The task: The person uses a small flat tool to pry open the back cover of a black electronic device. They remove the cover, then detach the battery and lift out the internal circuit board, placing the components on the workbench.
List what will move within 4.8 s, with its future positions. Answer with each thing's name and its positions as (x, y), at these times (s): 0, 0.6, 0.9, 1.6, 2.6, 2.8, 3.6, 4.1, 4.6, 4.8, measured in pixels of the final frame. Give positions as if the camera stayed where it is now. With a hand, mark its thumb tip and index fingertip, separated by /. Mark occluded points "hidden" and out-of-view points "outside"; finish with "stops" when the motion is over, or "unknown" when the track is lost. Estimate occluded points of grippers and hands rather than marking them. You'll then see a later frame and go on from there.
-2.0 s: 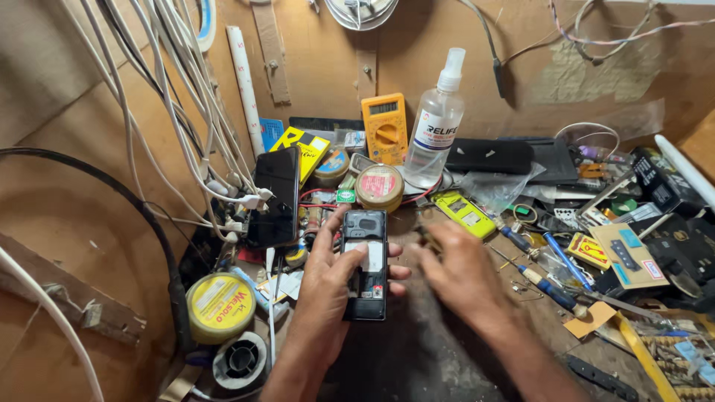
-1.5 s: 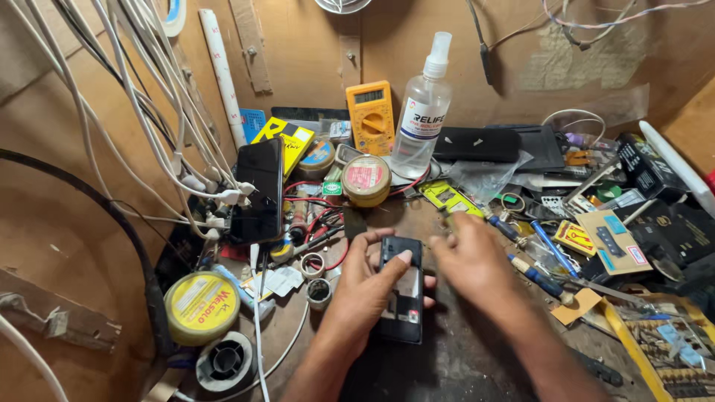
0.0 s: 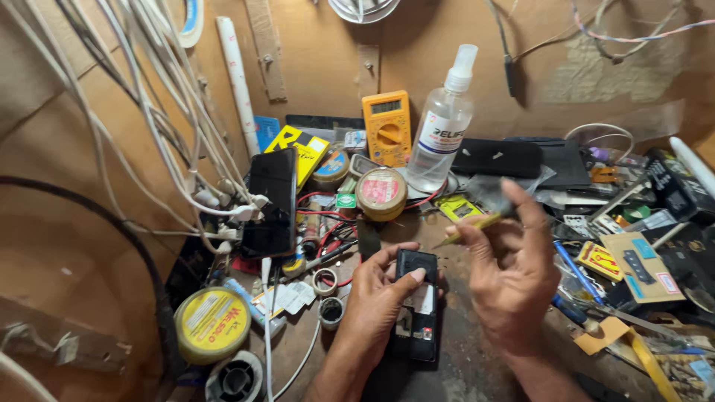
black mobile phone: (417, 304) (420, 308) (418, 297) (415, 289) (418, 278) stops
yellow screwdriver with black cap: (474, 227) (424, 224) (482, 221) (480, 251) (463, 254) (470, 251) (462, 256) (464, 250) (468, 247) (488, 249)
left hand: (421, 274)/(418, 247) (422, 274)/(419, 249) (415, 265)/(412, 246) (411, 273)/(390, 237) (416, 259)/(417, 235) (415, 258)/(414, 232) (415, 263)/(415, 238) (416, 262)/(413, 234) (417, 245)/(417, 238) (395, 234)/(411, 227)
right hand: (465, 230)/(506, 187) (413, 233)/(436, 185) (471, 227)/(515, 180) (468, 260)/(509, 216) (455, 264)/(486, 214) (455, 245)/(483, 211) (464, 246)/(484, 213) (468, 251)/(486, 209) (454, 259)/(489, 205) (475, 254)/(524, 207)

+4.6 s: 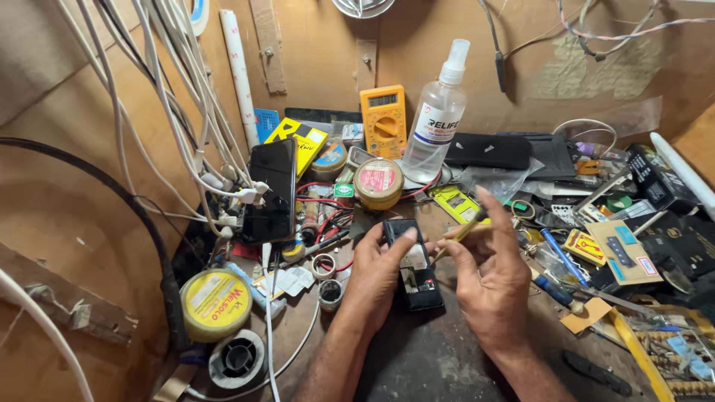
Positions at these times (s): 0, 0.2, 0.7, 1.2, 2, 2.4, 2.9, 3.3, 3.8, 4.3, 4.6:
black mobile phone: (413, 265) (414, 264) (415, 264) (413, 267) (416, 265) (438, 256) (445, 252) (450, 264) (447, 268) stops
yellow screwdriver with black cap: (461, 232) (480, 233) (450, 235) (431, 243) (497, 222) (486, 228) (517, 276) (509, 206) (460, 220) (452, 217) (451, 215)
left hand: (412, 233)/(412, 228) (391, 223)/(406, 218) (385, 223)/(408, 214) (388, 224)/(410, 215) (394, 225)/(421, 233) (414, 226)/(434, 233) (427, 260)/(424, 236) (427, 261)/(433, 247) stops
right hand: (448, 244)/(481, 192) (468, 239)/(514, 193) (434, 247)/(471, 199) (418, 258)/(449, 210) (490, 230)/(527, 190) (458, 222)/(462, 236) (513, 235)/(513, 244) (496, 211)/(497, 204) (454, 223)/(481, 183) (442, 225)/(464, 182) (445, 226)/(459, 178)

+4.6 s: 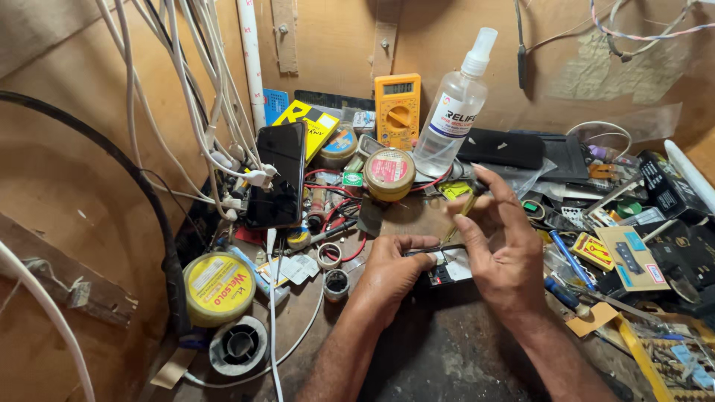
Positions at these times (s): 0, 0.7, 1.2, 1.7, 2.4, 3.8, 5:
black mobile phone: (449, 265) (449, 266) (453, 263) (450, 263) (449, 262) (443, 231) (433, 231)
yellow screwdriver with black cap: (464, 211) (467, 206) (503, 250) (479, 263) (477, 268) (521, 253) (460, 239)
left hand: (435, 261)/(438, 245) (434, 259)/(438, 245) (432, 258)/(437, 245) (432, 258)/(437, 243) (432, 257)/(436, 244) (401, 222)/(429, 209) (402, 227)/(428, 208)
right hand: (456, 222)/(475, 173) (461, 209)/(480, 163) (486, 246)/(512, 240) (477, 269)/(470, 253) (475, 276)/(470, 260) (511, 252)/(510, 234) (446, 243)/(445, 236)

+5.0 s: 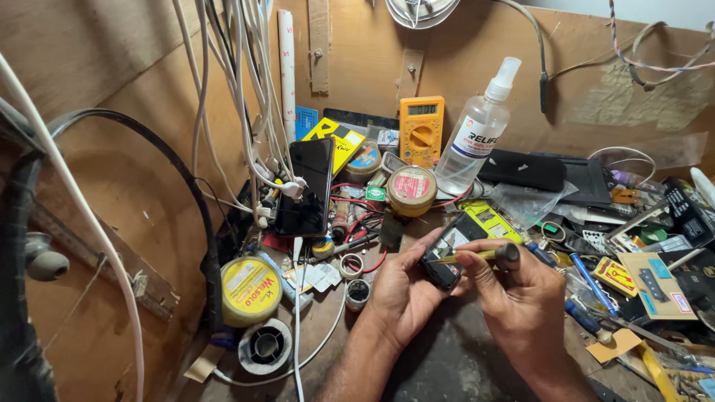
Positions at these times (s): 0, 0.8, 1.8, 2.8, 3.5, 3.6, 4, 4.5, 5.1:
black mobile phone: (452, 248) (452, 251) (453, 250) (447, 261) (449, 271) (448, 273) (454, 278) stops
yellow screwdriver with black cap: (480, 256) (476, 246) (492, 267) (621, 273) (615, 290) stops
flat metal pry tool: hidden hidden hidden hidden (652, 288) (651, 280) (483, 271) (483, 270) (478, 268)
left hand: (421, 242)/(447, 225) (425, 242)/(446, 227) (422, 245)/(442, 228) (450, 267)/(440, 245) (448, 267)/(438, 244) (448, 267)/(438, 242) (455, 277)/(436, 229) stops
right hand: (466, 259)/(465, 252) (461, 252)/(495, 204) (475, 278)/(509, 242) (609, 280)/(612, 261) (663, 273)/(658, 264) (662, 261)/(657, 250) (491, 276)/(482, 278) (488, 273)/(491, 271) (481, 268)/(480, 270)

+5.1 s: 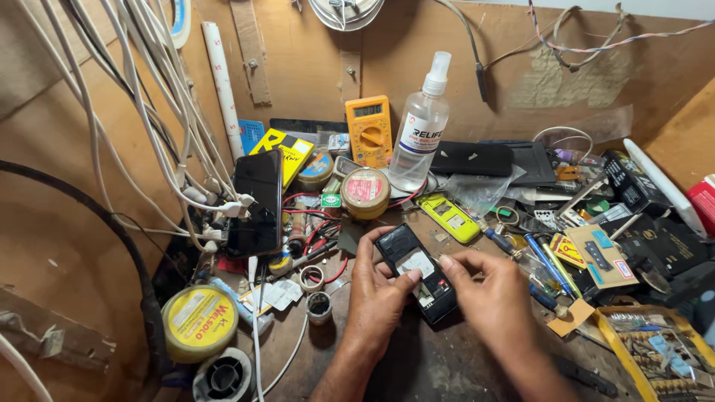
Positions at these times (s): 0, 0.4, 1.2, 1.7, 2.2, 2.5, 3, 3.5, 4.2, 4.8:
flat metal pry tool: (440, 261) (439, 259) (437, 256) (438, 256) (436, 248) (437, 251) (439, 258) (437, 257) (436, 253) (453, 268)
left hand: (419, 272)/(394, 230) (418, 273)/(396, 230) (420, 272)/(395, 227) (420, 272)/(397, 229) (417, 270)/(393, 229) (418, 269)/(396, 228) (419, 271)/(398, 231) (419, 270)/(400, 237) (414, 260)/(400, 234) (406, 258)/(389, 233)
right hand: (443, 261)/(444, 262) (451, 262)/(449, 269) (442, 255)/(441, 263) (450, 257)/(446, 264) (445, 256)/(440, 265) (445, 257)/(447, 253) (451, 265)/(453, 260) (456, 259)/(448, 264) (445, 260)/(448, 251) (458, 276)/(454, 273)

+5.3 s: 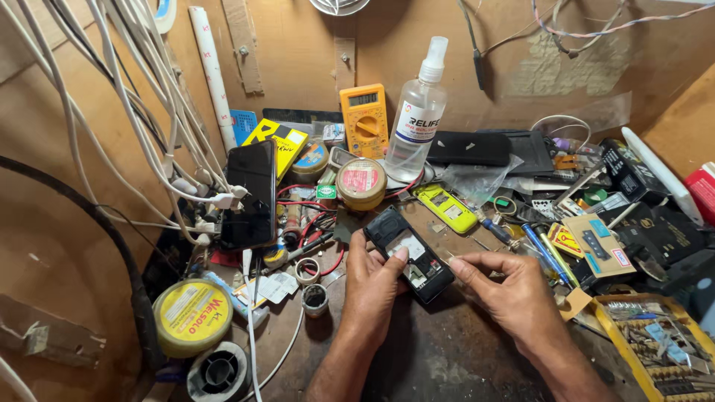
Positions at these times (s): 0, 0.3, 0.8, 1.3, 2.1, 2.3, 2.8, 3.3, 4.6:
black mobile phone: (409, 256) (409, 254) (407, 253) (407, 253) (401, 251) (402, 250) (394, 237) (390, 239) (435, 252)
flat metal pry tool: (450, 256) (450, 255) (444, 259) (444, 257) (460, 245) (469, 249) (488, 247) (484, 246) (493, 273)
left hand: (404, 249)/(387, 227) (404, 248)/(387, 224) (404, 251)/(386, 226) (402, 249)/(388, 225) (395, 246)/(385, 226) (398, 246)/(384, 226) (401, 242)/(401, 221) (386, 243)/(396, 220) (378, 223)/(403, 219)
right hand: (456, 268)/(452, 263) (455, 266)/(451, 264) (447, 261)/(448, 256) (459, 257)/(454, 269) (474, 247)/(457, 258) (482, 251)/(466, 264) (495, 255)/(492, 258) (491, 255)/(489, 258) (461, 254)/(463, 260)

